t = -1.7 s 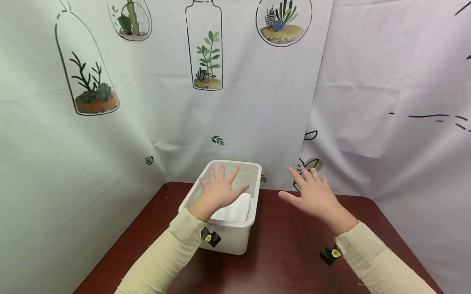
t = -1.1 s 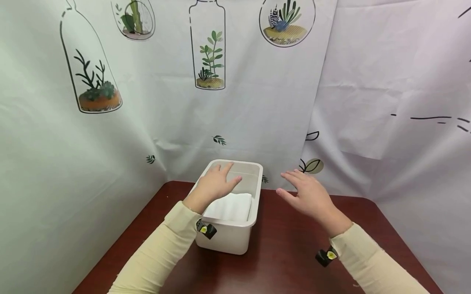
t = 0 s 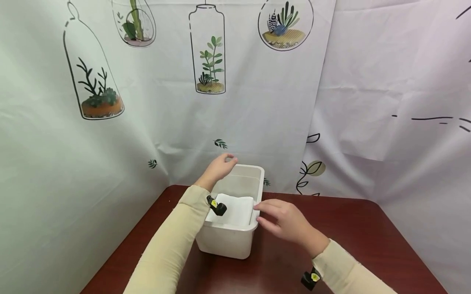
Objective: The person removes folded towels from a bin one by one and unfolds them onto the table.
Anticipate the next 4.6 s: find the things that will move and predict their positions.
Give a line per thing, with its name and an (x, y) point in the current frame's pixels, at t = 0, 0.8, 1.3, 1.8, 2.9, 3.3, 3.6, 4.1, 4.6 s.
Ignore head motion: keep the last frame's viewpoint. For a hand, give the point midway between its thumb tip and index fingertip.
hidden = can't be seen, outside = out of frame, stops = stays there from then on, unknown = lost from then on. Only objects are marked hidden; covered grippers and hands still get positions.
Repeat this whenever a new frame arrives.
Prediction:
left hand: (232, 158) (229, 153) (228, 158) (234, 168) (232, 183) (237, 188) (236, 191) (237, 199) (232, 207)
right hand: (252, 216) (245, 232) stops

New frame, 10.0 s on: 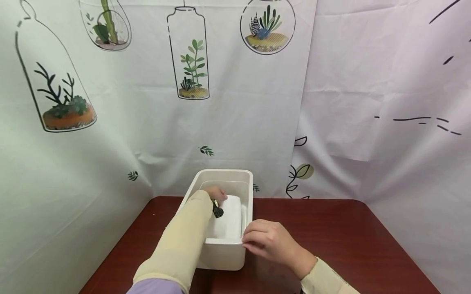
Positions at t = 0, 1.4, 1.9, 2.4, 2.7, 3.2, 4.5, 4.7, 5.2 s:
white plastic bin: (216, 220) (216, 220) (216, 220) (213, 221) (210, 220) (204, 219) (191, 218) (191, 218) (187, 220)
white towel: (227, 217) (243, 221) (247, 218) (231, 198) (227, 191) (225, 179) (239, 168) (239, 168) (249, 174)
left hand: (222, 201) (222, 183) (221, 174) (214, 161) (211, 156) (211, 147) (225, 136) (227, 136) (229, 139)
right hand: (239, 246) (240, 244) (241, 245) (237, 243) (232, 241) (224, 239) (205, 236) (204, 236) (210, 238)

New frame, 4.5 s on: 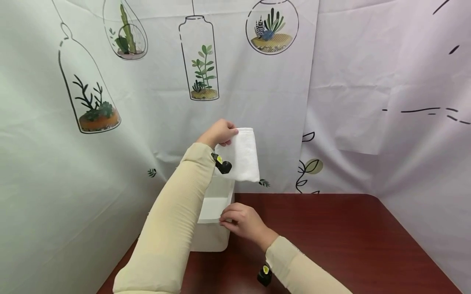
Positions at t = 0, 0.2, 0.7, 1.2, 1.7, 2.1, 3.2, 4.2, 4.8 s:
white towel: (240, 154) (241, 154) (244, 157) (245, 162) (249, 168) (254, 172) (266, 192) (277, 204) (281, 207)
left hand: (234, 134) (235, 134) (237, 136) (238, 141) (245, 148) (251, 151) (263, 170) (262, 187) (259, 194)
right hand: (217, 225) (216, 225) (221, 226) (235, 222) (257, 196) (270, 171) (274, 167) (278, 177) (283, 181)

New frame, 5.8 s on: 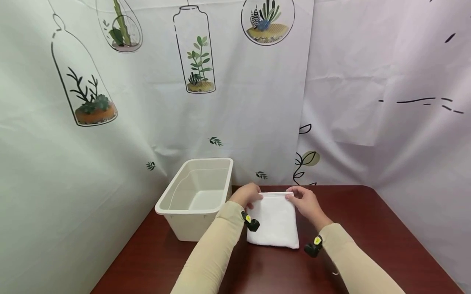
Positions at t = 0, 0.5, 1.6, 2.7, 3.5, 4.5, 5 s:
white towel: (274, 219) (275, 216) (275, 218) (271, 210) stops
left hand: (259, 198) (259, 195) (266, 216) (265, 216) (245, 206) (242, 207) (249, 210)
right hand: (285, 196) (288, 193) (280, 214) (276, 214) (261, 218) (261, 215) (280, 202)

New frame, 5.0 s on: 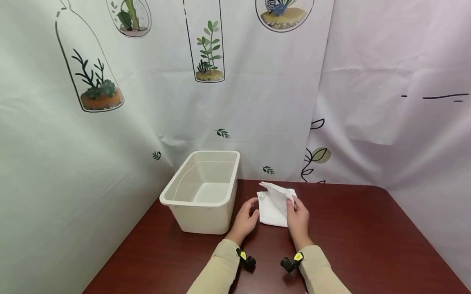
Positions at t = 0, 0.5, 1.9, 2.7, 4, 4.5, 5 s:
white towel: (277, 205) (284, 204) (306, 209) (301, 211) (298, 204) stops
left hand: (255, 206) (267, 212) (269, 216) (272, 211) (269, 197) (257, 192) (262, 194)
right hand: (288, 199) (303, 194) (355, 214) (334, 208) (328, 198) (338, 206) (334, 204)

